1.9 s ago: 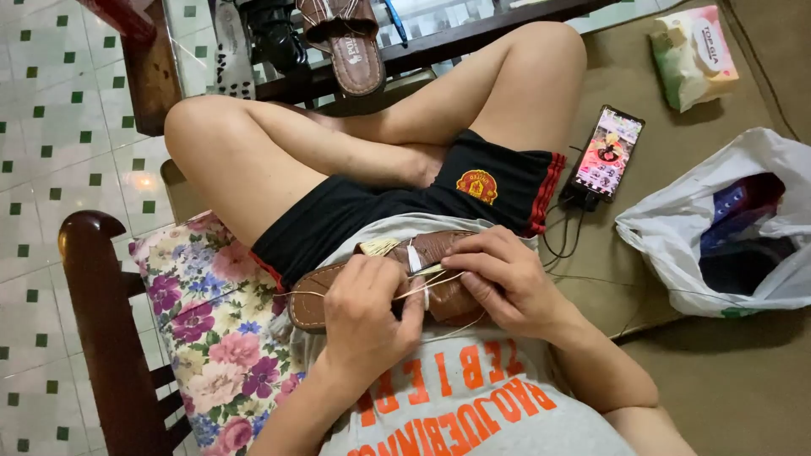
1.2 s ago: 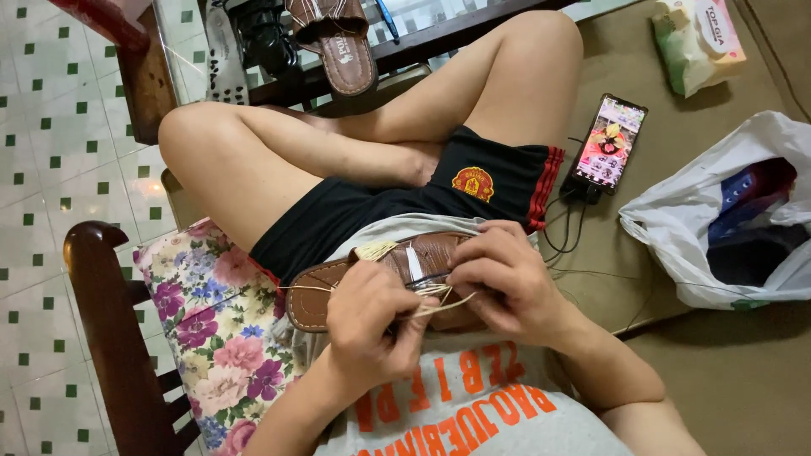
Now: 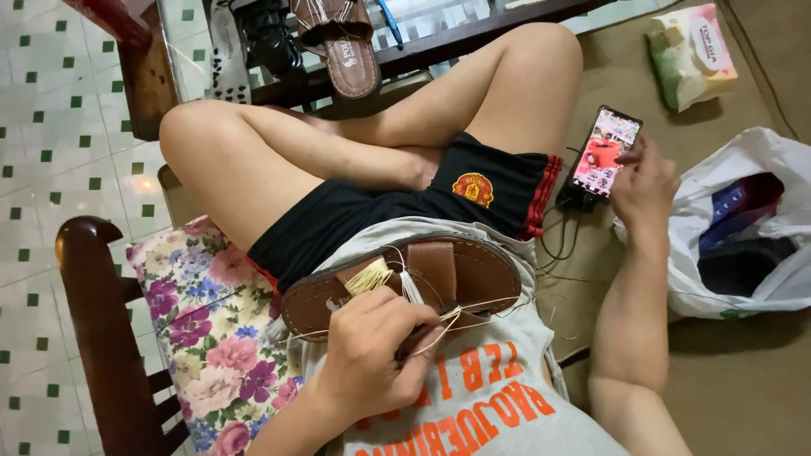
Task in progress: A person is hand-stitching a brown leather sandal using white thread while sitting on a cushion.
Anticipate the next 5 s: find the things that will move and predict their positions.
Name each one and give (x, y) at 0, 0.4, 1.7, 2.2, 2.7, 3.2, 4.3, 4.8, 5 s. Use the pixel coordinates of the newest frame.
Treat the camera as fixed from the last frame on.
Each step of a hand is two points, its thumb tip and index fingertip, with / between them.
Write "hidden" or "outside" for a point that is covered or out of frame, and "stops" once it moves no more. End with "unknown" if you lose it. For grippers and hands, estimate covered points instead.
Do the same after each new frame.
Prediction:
brown leather sandal: (400, 286) (407, 282) (408, 285) (402, 287) (400, 270) (397, 267) (386, 271) (379, 271) (373, 273)
white thread: (450, 322) (456, 320) (463, 321) (453, 341) (453, 339) (445, 331) (417, 294) (423, 293) (418, 299)
left hand: (437, 326)/(433, 330) (442, 321)/(438, 326) (442, 322)/(447, 310) (394, 326)/(426, 322) (399, 319)/(420, 323) (406, 302)/(419, 320) (357, 281)/(341, 300) (359, 326)/(367, 309) (340, 334)/(353, 331)
right hand: (635, 174)/(636, 136) (646, 165)/(680, 132) (471, 292)/(449, 274) (474, 295)/(460, 296) (482, 277)/(469, 266) (483, 269)/(469, 263) (479, 249)/(470, 235) (473, 244)/(467, 233) (472, 248)/(467, 236)

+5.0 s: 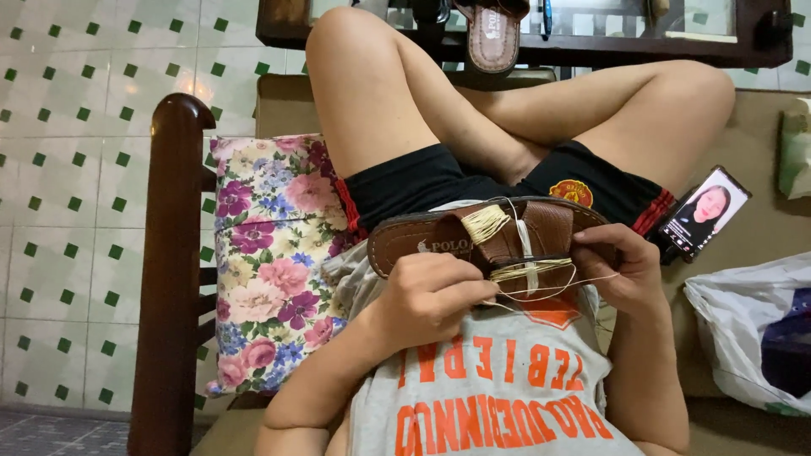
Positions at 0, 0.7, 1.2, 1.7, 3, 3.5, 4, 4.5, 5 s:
white thread: (532, 286) (531, 287) (529, 289) (529, 296) (479, 290) (468, 302) (406, 280) (498, 279) (515, 278)
left hand: (486, 291)/(495, 293) (441, 317)/(461, 338) (493, 290)/(483, 296) (479, 301)/(471, 310) (348, 345)/(349, 341) (319, 381)/(289, 438) outside/(4, 291) (438, 282)/(457, 276) (480, 287)/(478, 300)
right hand: (578, 256)/(578, 243) (579, 255)/(581, 246) (579, 256)/(582, 247) (578, 262)/(581, 252) (571, 278)/(573, 247) (574, 276)/(572, 248) (575, 272)/(575, 243) stops

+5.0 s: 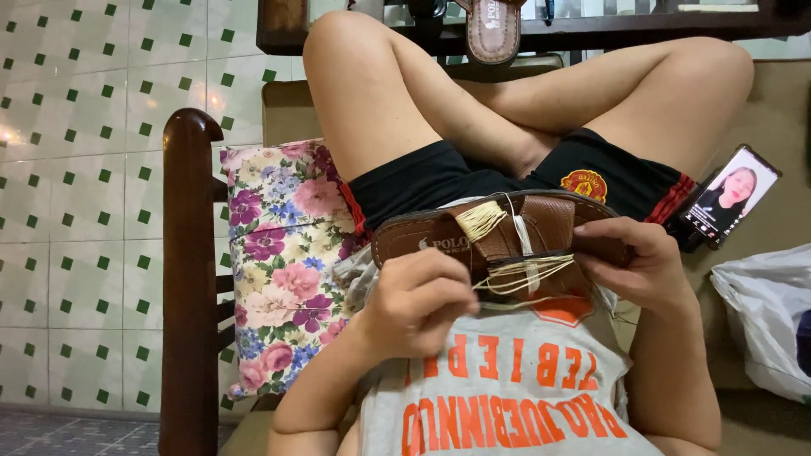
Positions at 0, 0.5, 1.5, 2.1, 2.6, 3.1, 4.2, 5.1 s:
brown leather sandal: (498, 241) (501, 240) (498, 246) (500, 250) (505, 246) (503, 245) (490, 264) (498, 265)
white thread: (507, 281) (488, 281) (513, 287) (520, 296) (521, 289) (518, 281) (494, 267) (523, 246)
left hand: (471, 291)/(469, 304) outside/(19, 439) (456, 281)/(454, 272) (485, 283)/(505, 263) (494, 279)/(512, 255) (471, 269)/(485, 253) (438, 262)/(432, 277) (500, 239)/(497, 238)
right hand: (579, 261)/(576, 234) (582, 262)/(583, 234) (579, 268)/(584, 245) (578, 263)/(570, 263) (577, 290)/(579, 263) (582, 283)/(564, 291) (558, 285)/(543, 276) (579, 260)/(563, 255)

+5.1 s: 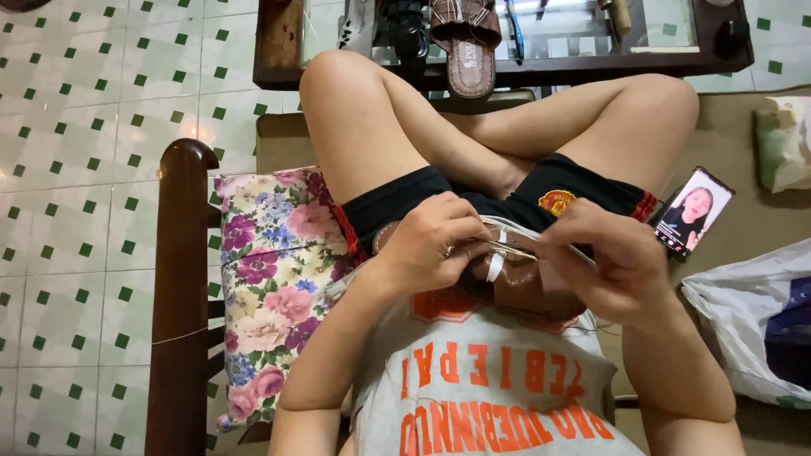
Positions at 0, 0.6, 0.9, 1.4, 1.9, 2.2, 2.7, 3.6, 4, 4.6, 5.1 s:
brown leather sandal: (488, 266) (480, 271) (461, 274) (480, 284) (470, 288) (470, 286) (475, 287) (483, 295) (465, 286) (446, 281) (435, 282)
white thread: (509, 248) (536, 260) (522, 249) (467, 274) (467, 297) (475, 299) (490, 273) (510, 297) (482, 280) (473, 273) (463, 290)
left hand: (488, 245)/(486, 243) (423, 240)/(419, 254) (382, 239)/(382, 251) (415, 268)/(412, 276) (432, 301)/(430, 300) (441, 302)/(438, 297) (472, 284)/(473, 291) (453, 310)/(446, 305) (436, 296)/(428, 302) (337, 262)/(365, 250) (362, 305)/(370, 309)

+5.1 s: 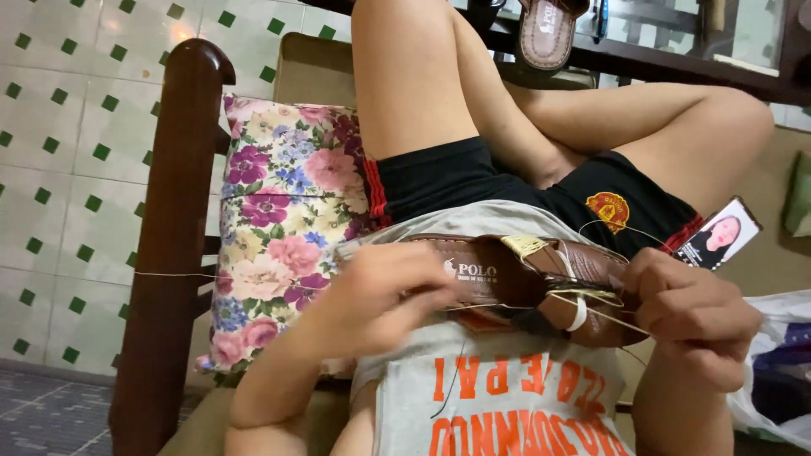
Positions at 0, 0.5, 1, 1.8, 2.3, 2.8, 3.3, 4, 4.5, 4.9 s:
brown leather sandal: (522, 285) (518, 294) (524, 286) (530, 281) (585, 285) (619, 293) (626, 298) (651, 302) (659, 311) (660, 308)
white thread: (558, 301) (574, 336) (578, 331) (599, 297) (633, 308) (659, 313) (636, 308) (671, 322) (681, 341) (678, 337)
left hand: (446, 300)/(453, 306) (519, 318)/(513, 323) (503, 296)/(496, 296) (542, 352)/(526, 349) (607, 354)/(577, 352) (654, 359)/(618, 356) (631, 326)/(640, 286) (660, 338)/(650, 335) (662, 359)/(650, 352) (646, 318)/(634, 313)
right hand: (672, 349)/(665, 343) (655, 388)/(655, 389) (638, 366)/(635, 377) (746, 310)/(726, 296) (735, 261)/(727, 250) (694, 318)/(688, 285) (671, 326)/(640, 317) (694, 362)/(681, 355) (736, 415)/(694, 416) (722, 422)/(681, 409)

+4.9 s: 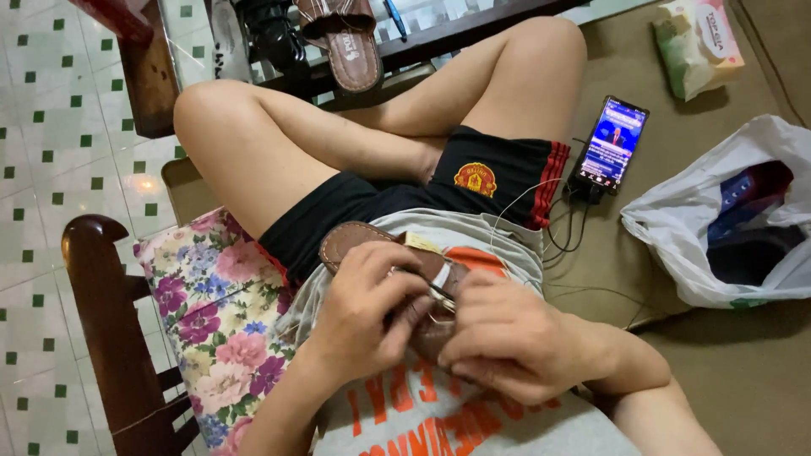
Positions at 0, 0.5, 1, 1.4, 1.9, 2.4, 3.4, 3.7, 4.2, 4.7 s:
brown leather sandal: (416, 289) (421, 297) (422, 300) (420, 299) (396, 292) (395, 281) (366, 298) (359, 308) (372, 305) (365, 302)
white thread: (441, 307) (449, 315) (460, 318) (435, 309) (400, 272) (401, 266) (417, 305) (408, 339) (420, 326) (407, 299)
left hand: (425, 298)/(421, 296) (434, 307)/(428, 308) (449, 303)/(440, 304) (406, 294)/(401, 306) (386, 319)/(341, 285) (357, 297)/(339, 275) (395, 358)/(390, 355) (365, 366)/(379, 359) (359, 337)/(351, 347) (378, 324)/(371, 325)
right hand: (464, 378)/(447, 376) (456, 317)/(445, 300) (456, 312)/(460, 310) (443, 313)/(448, 305) (413, 282)/(422, 282) (416, 267)/(424, 263) (460, 288)/(450, 293) (468, 401)/(480, 391) (534, 347)/(533, 343) (450, 366)/(465, 353)

